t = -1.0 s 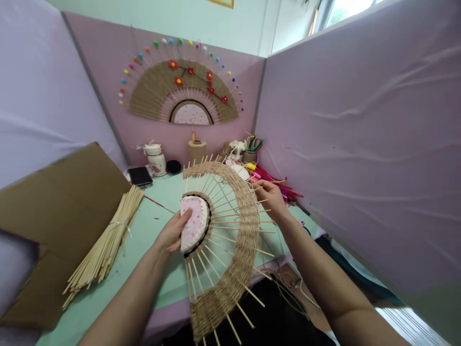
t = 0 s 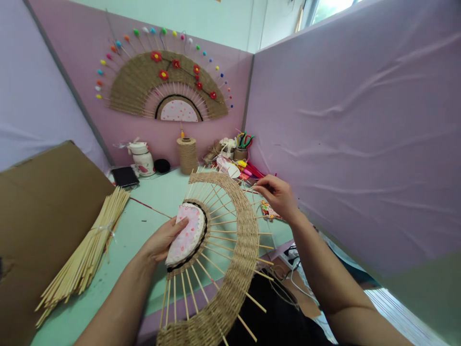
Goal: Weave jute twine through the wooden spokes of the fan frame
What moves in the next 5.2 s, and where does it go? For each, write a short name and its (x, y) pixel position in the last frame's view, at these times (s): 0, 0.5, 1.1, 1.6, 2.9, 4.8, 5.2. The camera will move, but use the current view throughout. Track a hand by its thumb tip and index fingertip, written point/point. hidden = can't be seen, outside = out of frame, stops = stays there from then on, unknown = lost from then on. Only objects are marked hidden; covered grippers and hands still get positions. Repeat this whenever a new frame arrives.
fan frame with wooden spokes and woven jute band: (215, 249) (214, 250) (214, 250) (213, 250) (214, 256) (196, 205) (198, 204)
strand of jute twine: (264, 210) (263, 209) (263, 211) (259, 216) (259, 195) hidden (238, 184)
left hand: (192, 222)/(194, 220) (194, 223)/(194, 221) (196, 223)/(194, 220) (194, 222)/(195, 220) (198, 226)/(199, 226) (168, 210)/(169, 202) (171, 211)/(170, 202)
right hand: (254, 187)/(255, 189) (254, 187)/(256, 189) (254, 189)/(256, 190) (243, 186)/(244, 192) (242, 183)/(242, 178) unknown

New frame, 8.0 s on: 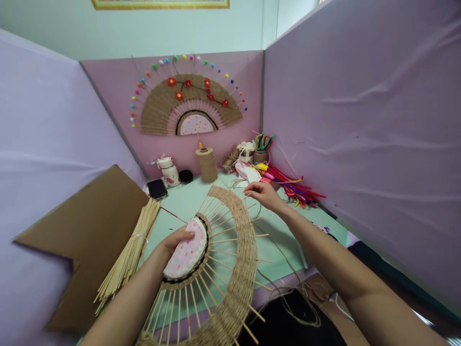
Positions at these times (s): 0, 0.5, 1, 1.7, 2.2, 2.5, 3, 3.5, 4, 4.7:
fan frame with wooden spokes and woven jute band: (211, 265) (213, 273) (214, 275) stops
strand of jute twine: (269, 237) (269, 236) (267, 234) (270, 241) (273, 227) (274, 222) (275, 223) (264, 211) (259, 216) (257, 200)
right hand: (244, 193)/(245, 193) (247, 194)/(249, 195) (245, 199)/(248, 199) (238, 200)/(243, 202) (240, 194)/(248, 193) (241, 194)/(250, 191) (242, 195)/(253, 193) (235, 190)/(242, 189) (232, 193)/(237, 194) (229, 187)/(231, 186)

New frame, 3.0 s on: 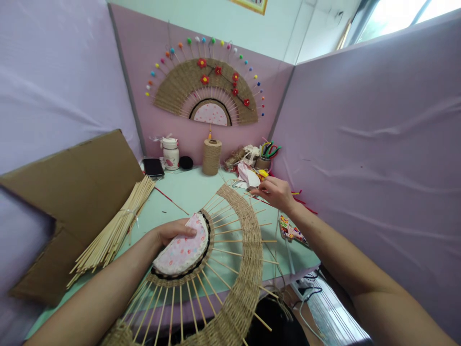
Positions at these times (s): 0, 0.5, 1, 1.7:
strand of jute twine: (277, 226) (269, 212) (260, 216) (261, 201)
right hand: (251, 193)/(260, 193) (245, 186)/(250, 188) (239, 189)/(243, 192) (237, 182)/(238, 182)

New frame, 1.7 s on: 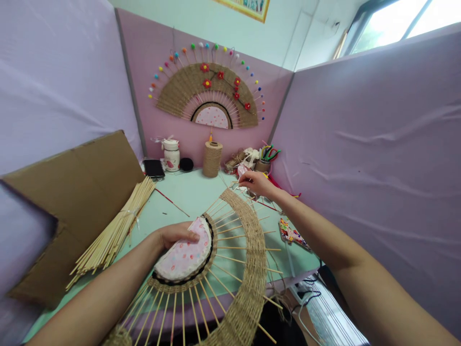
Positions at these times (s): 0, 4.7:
strand of jute twine: (263, 204) (232, 184)
right hand: (239, 185)/(240, 184) (220, 182)/(223, 184)

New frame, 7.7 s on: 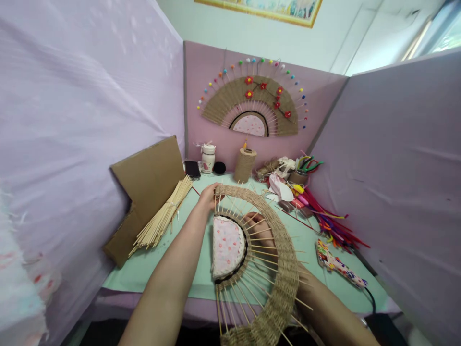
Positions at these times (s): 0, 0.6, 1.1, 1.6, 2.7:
strand of jute twine: hidden (290, 211) (285, 202) (280, 194) (260, 195)
left hand: (220, 182)/(220, 183) (216, 175)/(216, 175) (217, 175)/(217, 175) (219, 171)/(220, 175) (209, 166)/(207, 170)

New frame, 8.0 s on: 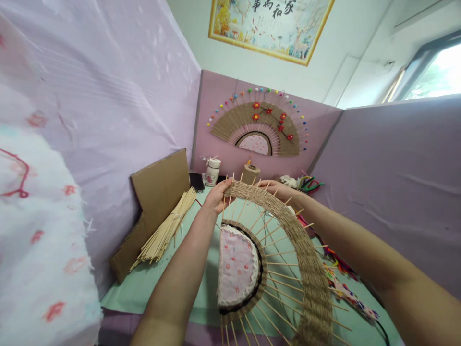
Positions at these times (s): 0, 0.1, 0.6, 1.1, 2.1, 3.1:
strand of jute twine: (265, 223) (265, 223) (273, 221) (284, 229) (279, 233) (297, 223)
left hand: (233, 179)/(232, 181) (232, 180)/(233, 180) (236, 183)/(240, 178) (237, 185)/(241, 179) (229, 181)/(246, 180) (223, 178)/(243, 181)
right hand: (256, 190)/(254, 190) (256, 191)/(255, 191) (259, 191)/(259, 190) (265, 176)/(266, 177) (270, 199)/(269, 201) (286, 201)/(285, 202)

